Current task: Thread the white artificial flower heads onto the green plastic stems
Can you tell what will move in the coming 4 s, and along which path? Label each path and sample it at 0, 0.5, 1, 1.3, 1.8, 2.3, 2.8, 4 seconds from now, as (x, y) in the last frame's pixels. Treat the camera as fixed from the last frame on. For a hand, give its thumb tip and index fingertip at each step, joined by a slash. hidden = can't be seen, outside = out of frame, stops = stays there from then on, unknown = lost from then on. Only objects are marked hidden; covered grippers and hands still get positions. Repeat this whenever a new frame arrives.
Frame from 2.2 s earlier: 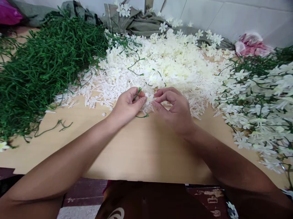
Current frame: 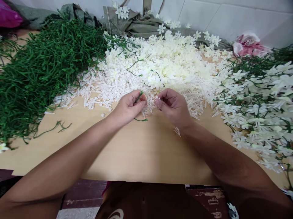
green plastic stem: (132, 109) (136, 115) (136, 117) (135, 118) (136, 120) (136, 121) (138, 115) (139, 115)
small white artificial flower head: (156, 99) (155, 102) (154, 105) (153, 107) (153, 109) (152, 109) (154, 101) (154, 102)
left hand: (148, 103)/(145, 105) (152, 103)/(143, 113) (153, 107)/(142, 114) (152, 107)/(151, 115) (156, 108)/(147, 116) (154, 109)/(149, 118) (155, 102)/(146, 111) (158, 103)/(144, 110)
right hand: (152, 101)/(158, 101) (149, 103)/(159, 105) (147, 109)/(158, 108) (151, 108)/(157, 107) (153, 113)/(158, 110) (148, 116)/(156, 110) (153, 107)/(155, 103) (149, 108)/(156, 107)

